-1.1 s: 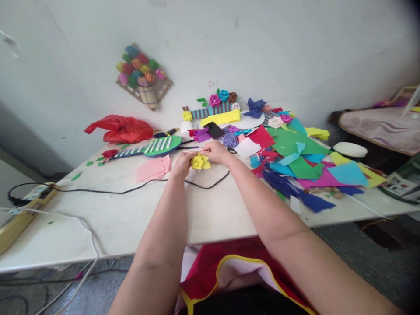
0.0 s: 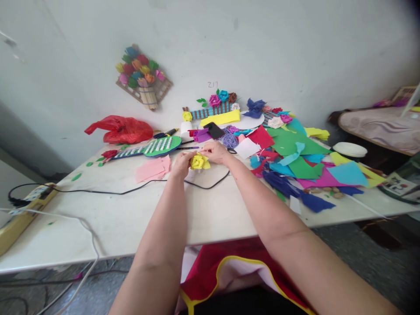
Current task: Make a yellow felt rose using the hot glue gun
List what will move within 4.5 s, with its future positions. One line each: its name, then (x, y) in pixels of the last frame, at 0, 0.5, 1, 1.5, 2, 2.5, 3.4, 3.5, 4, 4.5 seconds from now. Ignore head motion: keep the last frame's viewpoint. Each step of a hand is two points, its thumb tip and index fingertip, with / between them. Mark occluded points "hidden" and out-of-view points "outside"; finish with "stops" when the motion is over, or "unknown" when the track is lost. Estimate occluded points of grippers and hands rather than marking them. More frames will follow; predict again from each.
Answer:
left hand: (198, 152)/(196, 155) (201, 154)/(199, 158) (199, 155)/(197, 157) (197, 152)/(196, 154) (194, 144)/(192, 155) (195, 146)/(194, 153) (193, 148)/(190, 153) stops

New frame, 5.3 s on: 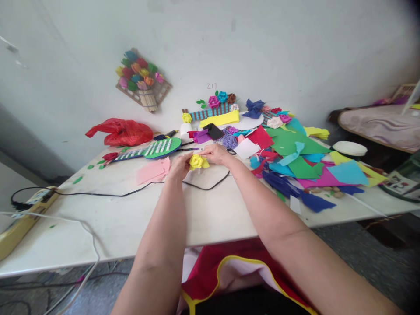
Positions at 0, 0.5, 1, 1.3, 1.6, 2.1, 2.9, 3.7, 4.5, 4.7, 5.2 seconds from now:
yellow felt rose: (198, 162) (198, 163) (200, 162) (200, 162) (200, 161) (199, 160) (198, 161) (197, 160) (193, 156) stops
thin wooden stick: (198, 154) (198, 155) (200, 154) (200, 154) (200, 154) (200, 153) (199, 154) (212, 153) (221, 154) hidden hidden
left hand: (195, 153)/(193, 154) (194, 155)/(193, 156) (196, 156)/(195, 157) (196, 157)/(194, 157) (196, 155)/(194, 157) (195, 155)/(194, 154) (192, 156)/(192, 154) (192, 155)/(192, 155) (189, 149)/(188, 153) stops
right hand: (200, 157)/(196, 155) (201, 157)/(196, 155) (203, 157)/(200, 155) (203, 158)/(198, 156) (203, 157)/(199, 155) (202, 156)/(198, 154) (202, 155)/(197, 155) (216, 153)/(220, 156) (228, 154)/(228, 154) (218, 152)/(214, 149) (211, 164)/(209, 157)

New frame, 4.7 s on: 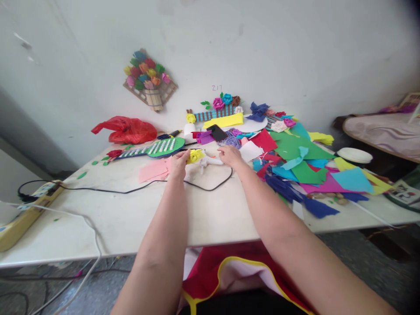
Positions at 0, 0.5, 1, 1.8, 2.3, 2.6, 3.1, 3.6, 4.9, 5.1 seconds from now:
white hot glue gun: (211, 160) (207, 159) (216, 140) (213, 144) (214, 144) (214, 144) (214, 144) (214, 143) (217, 145) (213, 152)
left hand: (192, 149)/(191, 153) (191, 148)/(190, 152) (191, 148)/(191, 152) (192, 148)/(192, 152) (193, 147)/(192, 152) (193, 148)/(192, 152) (193, 148)/(193, 152) (193, 148)/(192, 151) (184, 145)/(184, 149) (184, 145)/(184, 149)
right hand: (221, 153)/(218, 150) (213, 165)/(212, 158) (214, 150)/(216, 151) (209, 153)/(218, 156) (208, 153)/(217, 156) (208, 154)/(218, 156) (208, 154)/(218, 156) (209, 154)/(220, 156) (217, 154)/(217, 150) (219, 159)/(213, 151)

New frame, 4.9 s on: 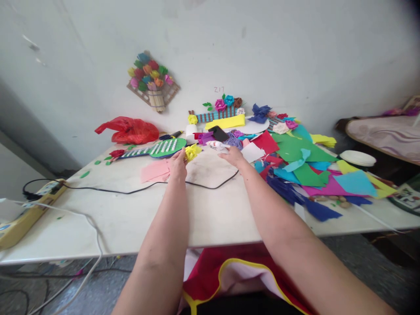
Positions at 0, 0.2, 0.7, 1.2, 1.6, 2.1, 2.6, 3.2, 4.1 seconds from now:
yellow felt rose: (192, 152) (192, 152) (197, 154) (201, 154) (203, 156) (205, 156) stops
white hot glue gun: (219, 146) (215, 153) (210, 160) (218, 162) stops
left hand: (186, 146)/(186, 150) (186, 146)/(186, 150) (191, 148)/(190, 150) (195, 150)/(194, 151) (199, 151)/(197, 152) (197, 147)/(200, 150) (206, 153)/(203, 150) (207, 156)/(204, 152) (206, 158)/(200, 155)
right hand: (219, 155)/(219, 151) (220, 160)/(215, 152) (217, 165)/(212, 156) (210, 151)/(208, 155) (207, 151)/(206, 154) (208, 149)/(212, 154) (209, 149)/(213, 154) (209, 149)/(210, 154) (210, 151)/(207, 152)

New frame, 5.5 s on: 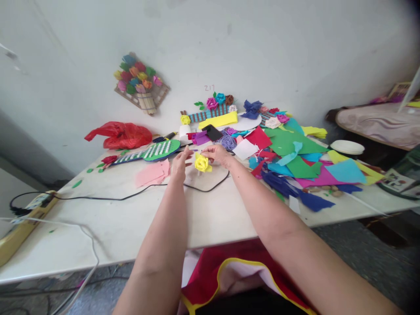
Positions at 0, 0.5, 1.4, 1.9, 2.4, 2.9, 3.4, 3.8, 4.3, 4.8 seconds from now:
thin wooden stick: hidden hidden hidden hidden (219, 148) (207, 142) (202, 151) (199, 152) stops
left hand: (190, 147)/(191, 153) (201, 157)/(197, 161) (198, 156)/(193, 159) (197, 156)/(192, 158) (195, 155)/(191, 157) (195, 156)/(193, 157) (197, 155)/(194, 157) stops
right hand: (200, 155)/(201, 156) (199, 153)/(201, 157) (219, 148)/(216, 150) (226, 159)/(227, 154) (225, 153)/(225, 152) (212, 147)/(211, 152) (206, 150)/(209, 156) (201, 154)/(198, 152) (201, 156)/(197, 155) (201, 157)/(195, 156)

